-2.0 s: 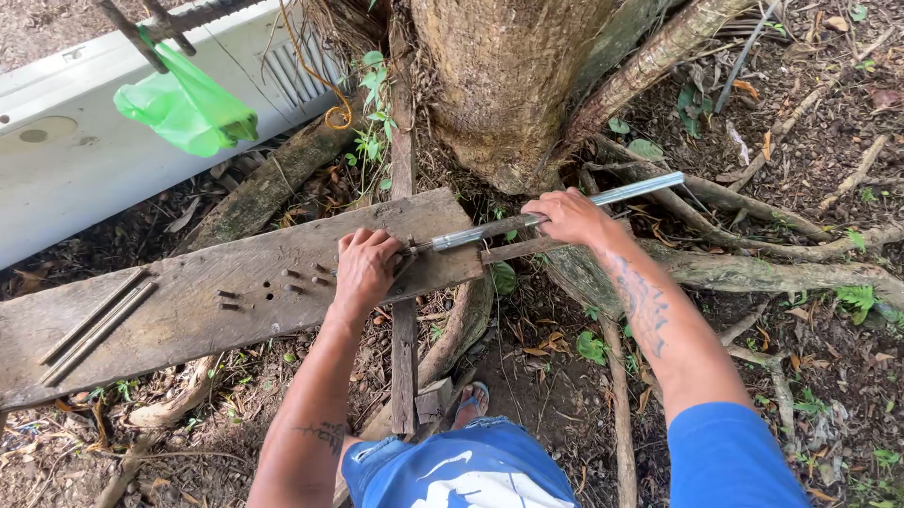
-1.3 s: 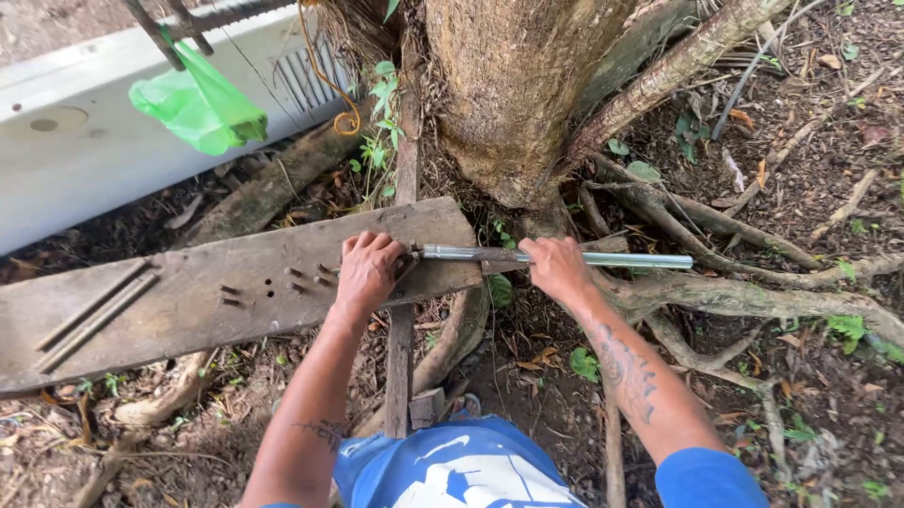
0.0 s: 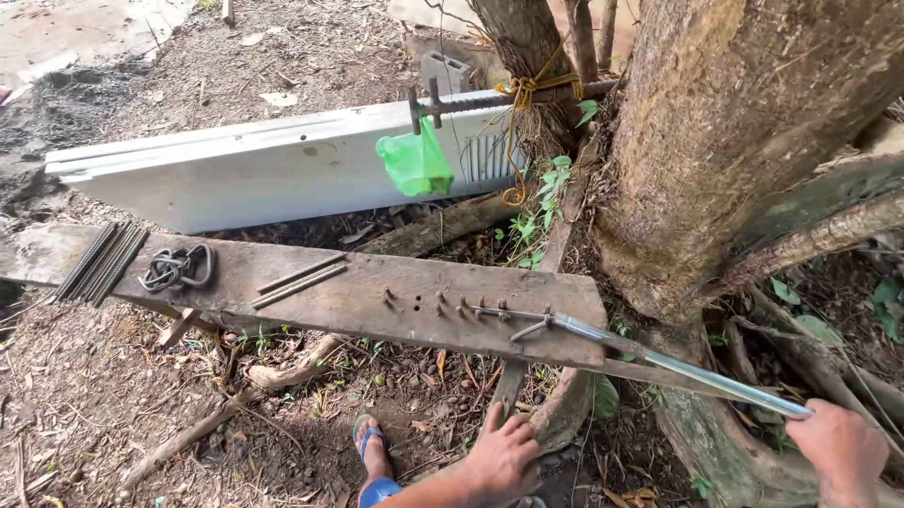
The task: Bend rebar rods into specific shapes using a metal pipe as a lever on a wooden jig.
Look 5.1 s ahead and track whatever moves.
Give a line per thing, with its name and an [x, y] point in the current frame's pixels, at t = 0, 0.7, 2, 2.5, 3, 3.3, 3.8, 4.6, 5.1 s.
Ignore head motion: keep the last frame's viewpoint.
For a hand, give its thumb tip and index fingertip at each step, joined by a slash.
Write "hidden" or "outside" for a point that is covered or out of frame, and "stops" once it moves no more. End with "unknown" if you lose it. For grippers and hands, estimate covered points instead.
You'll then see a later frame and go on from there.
long silver metal pipe: [689, 370] [701, 391] [648, 426] [658, 462] [639, 413] [651, 422] [641, 429] [647, 443] [624, 460]
left hand: [538, 472]/[532, 453] [534, 498]/[522, 483] unknown
right hand: [794, 415]/[810, 422] [823, 465]/[836, 472] outside outside outside outside outside outside outside

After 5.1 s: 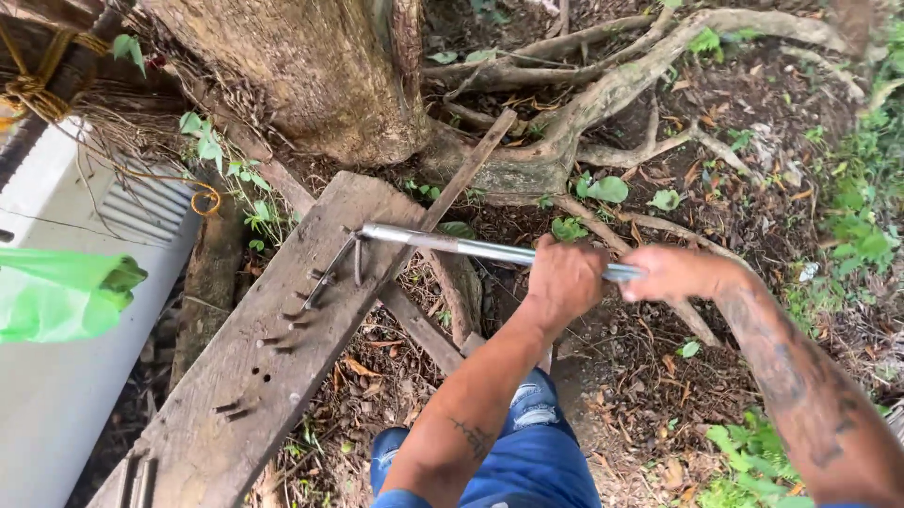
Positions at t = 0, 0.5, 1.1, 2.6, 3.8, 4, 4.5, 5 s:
long silver metal pipe: [503, 253] [438, 332] [458, 327] [468, 332] [443, 339] [452, 346] [428, 351] [359, 402]
left hand: [592, 272]/[587, 277] [500, 422]/[501, 409] [502, 378]/[482, 336] [544, 384]/[539, 380] [528, 425]/[531, 417] [547, 428]/[538, 432] [523, 494]/[509, 493] outside
right hand: [624, 299]/[625, 292] [508, 448]/[520, 444] [537, 411]/[543, 435] [555, 424]/[571, 423] [447, 349]/[439, 358] [446, 357]/[443, 358] [424, 385]/[422, 373] [346, 435]/[352, 429]

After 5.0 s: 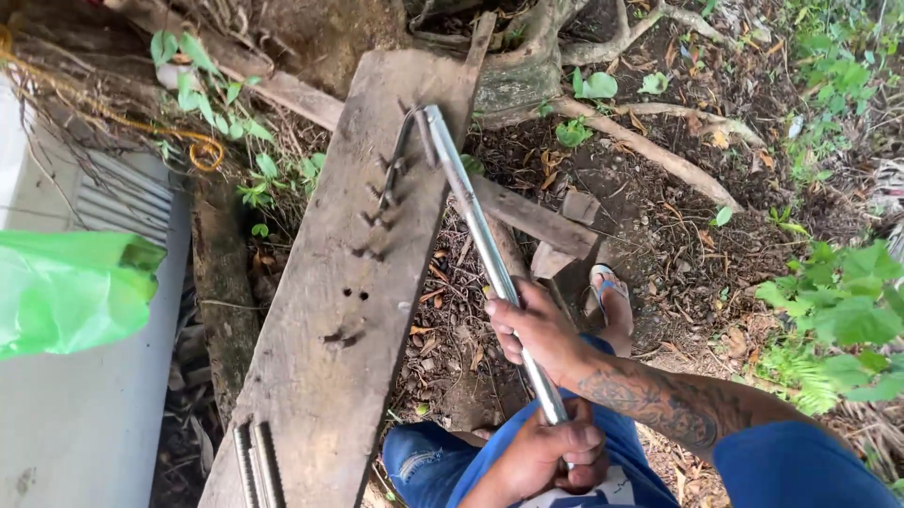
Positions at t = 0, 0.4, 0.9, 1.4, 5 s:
long silver metal pipe: [496, 268] [479, 271] [473, 263] [462, 281] [472, 250]
left hand: [593, 434]/[570, 433] [569, 424]/[552, 422] [554, 400]/[543, 397] [490, 447]/[496, 442] [455, 417]/[455, 418]
right hand: [489, 309]/[490, 306] [472, 308]/[472, 300] [479, 296]/[477, 290] [471, 320]/[472, 320] [456, 389]/[455, 381]

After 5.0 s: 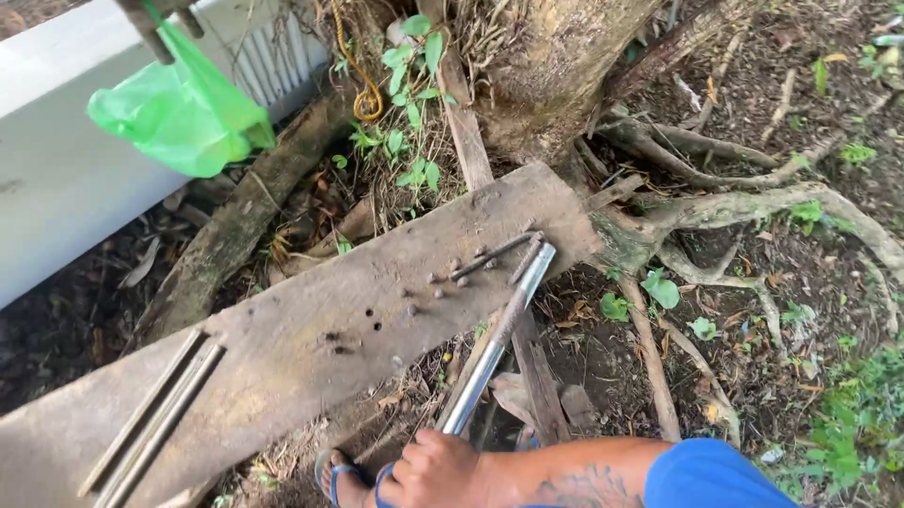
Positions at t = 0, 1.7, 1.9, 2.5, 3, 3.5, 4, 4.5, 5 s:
long silver metal pipe: [492, 356] [464, 420] [473, 417] [472, 421] [463, 411] [599, 353] [668, 282] [661, 241] [645, 198]
short rebar rod: [503, 248] [600, 216] [558, 253] [506, 256] [520, 245] [543, 247] [543, 250] [529, 235] [535, 234]
left hand: [354, 463]/[352, 463] outside outside outside outside [566, 493]/[539, 488] [498, 289]/[510, 245] [489, 244]/[499, 232] [505, 243]/[511, 232]
right hand: [404, 488]/[408, 481] [557, 215]/[567, 205] [484, 265]/[485, 255] [533, 230]/[528, 220] [539, 219]/[534, 209] [602, 391]/[586, 372] [664, 294]/[665, 275] [654, 254]/[650, 235] [643, 209]/[633, 193]

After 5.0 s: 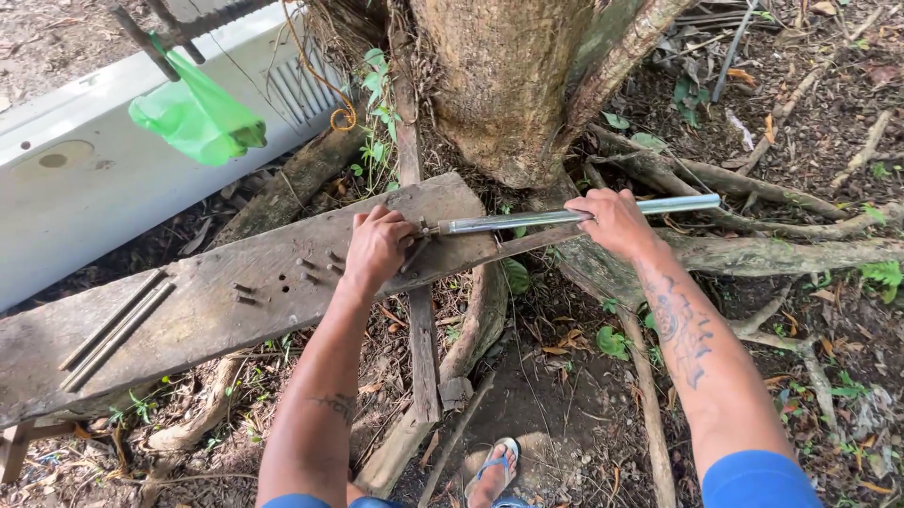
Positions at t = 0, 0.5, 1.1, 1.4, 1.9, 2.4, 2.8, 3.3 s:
long silver metal pipe: [582, 214] [582, 224] [579, 226] [579, 229] [580, 241] [541, 315] [536, 315] [525, 313]
right hand: [580, 225]/[570, 209] [582, 234]/[571, 216] [662, 226]/[671, 232] [663, 227]/[673, 234] [668, 256]/[672, 265] [598, 391]/[622, 404] [593, 398]/[615, 384] [583, 407]/[602, 413]

